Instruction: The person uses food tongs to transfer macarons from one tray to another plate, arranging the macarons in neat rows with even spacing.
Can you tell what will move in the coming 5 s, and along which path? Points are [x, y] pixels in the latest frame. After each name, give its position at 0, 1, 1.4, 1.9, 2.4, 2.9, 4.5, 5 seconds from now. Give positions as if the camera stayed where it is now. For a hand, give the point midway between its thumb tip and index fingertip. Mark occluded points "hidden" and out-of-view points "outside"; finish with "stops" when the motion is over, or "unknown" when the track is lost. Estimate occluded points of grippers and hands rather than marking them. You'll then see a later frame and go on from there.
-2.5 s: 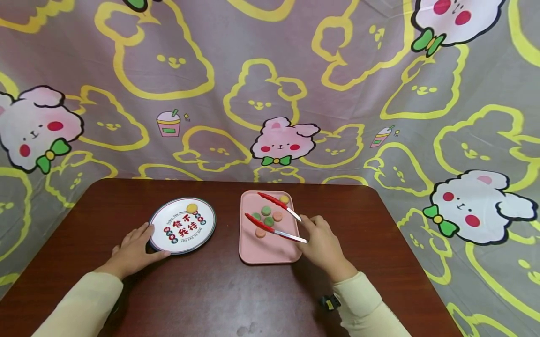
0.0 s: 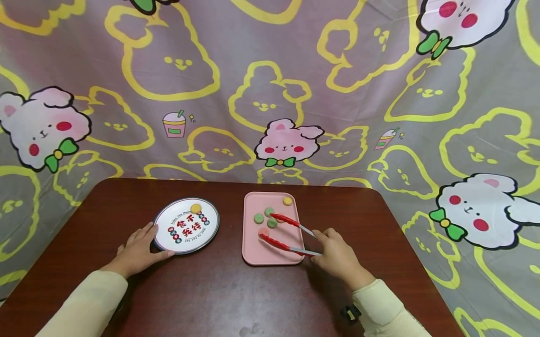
pink macaron: [263, 233] [263, 233] [263, 233] [263, 233] [263, 233] [263, 233] [266, 225] [265, 218]

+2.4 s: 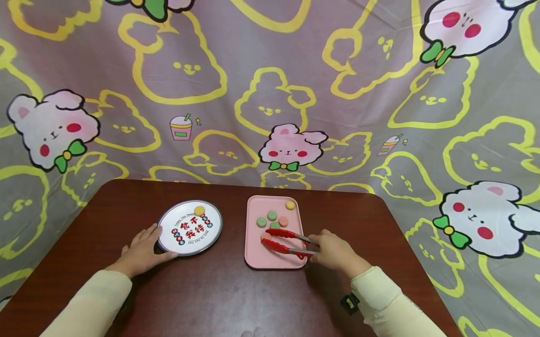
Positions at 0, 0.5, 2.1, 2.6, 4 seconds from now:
red-tipped metal tongs: [294, 243] [293, 244] [297, 237] [296, 232] [286, 223]
pink macaron: [266, 236] [266, 236] [269, 228] [269, 221] [259, 209]
right hand: [309, 251] [310, 251] [313, 245] [313, 243] [302, 230]

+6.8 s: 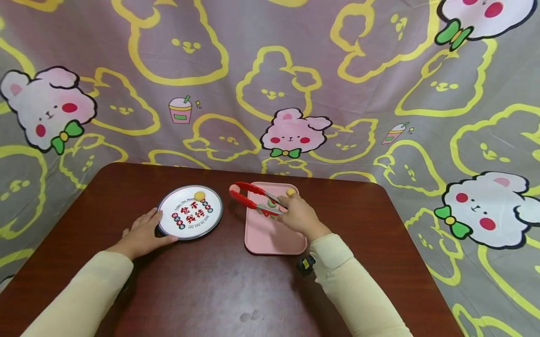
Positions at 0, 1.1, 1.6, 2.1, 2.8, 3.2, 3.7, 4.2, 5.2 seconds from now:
red-tipped metal tongs: [262, 200] [250, 204] [246, 204] [241, 206] [239, 208] [236, 209] [235, 208] [233, 208] [230, 209]
pink macaron: [235, 189] [223, 195] [220, 196] [215, 199] [214, 201] [211, 202] [210, 202] stops
right hand: [275, 209] [266, 216] [261, 218] [256, 217] [254, 219] [251, 217] [250, 217] [247, 217] [245, 215]

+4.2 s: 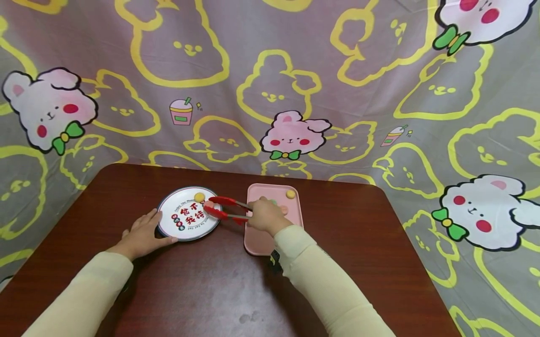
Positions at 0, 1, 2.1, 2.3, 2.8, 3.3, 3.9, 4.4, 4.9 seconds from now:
red-tipped metal tongs: [233, 210] [230, 211] [229, 211] [231, 211] [234, 210] [239, 209] [246, 209] [253, 210] [262, 212]
right hand: [247, 218] [245, 217] [247, 217] [248, 217] [252, 219] [256, 219] [262, 219] [270, 218] [280, 220]

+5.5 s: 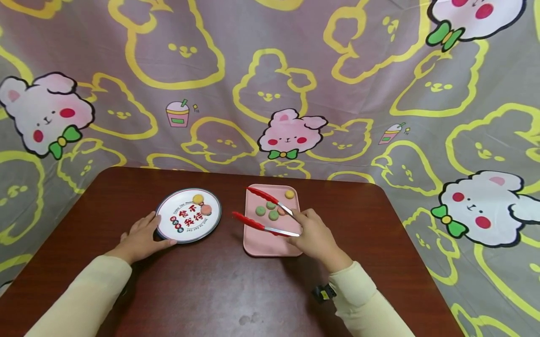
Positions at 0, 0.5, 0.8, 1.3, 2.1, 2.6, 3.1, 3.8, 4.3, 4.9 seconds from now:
red-tipped metal tongs: [270, 215] [280, 218] [286, 219] [291, 220] [300, 224] [301, 226] [301, 225] [298, 225] stops
right hand: [288, 225] [297, 228] [303, 231] [308, 231] [317, 234] [319, 237] [318, 236] [314, 236] stops

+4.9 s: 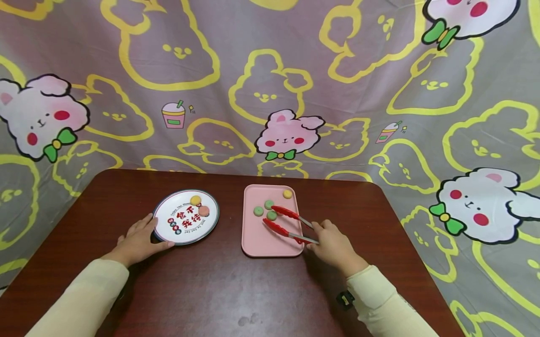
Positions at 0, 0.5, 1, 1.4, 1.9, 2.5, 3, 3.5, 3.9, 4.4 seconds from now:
red-tipped metal tongs: [294, 226] [294, 226] [295, 226] [296, 226] [296, 226] [295, 226] [295, 226] [293, 223] [290, 220] [285, 217]
green macaron: [272, 215] [272, 215] [272, 214] [271, 214] [271, 214] [271, 214] [270, 213] [267, 209] [264, 207] [258, 203]
right hand: [310, 236] [310, 236] [311, 236] [311, 235] [311, 235] [311, 236] [310, 235] [308, 233] [304, 231] [298, 228]

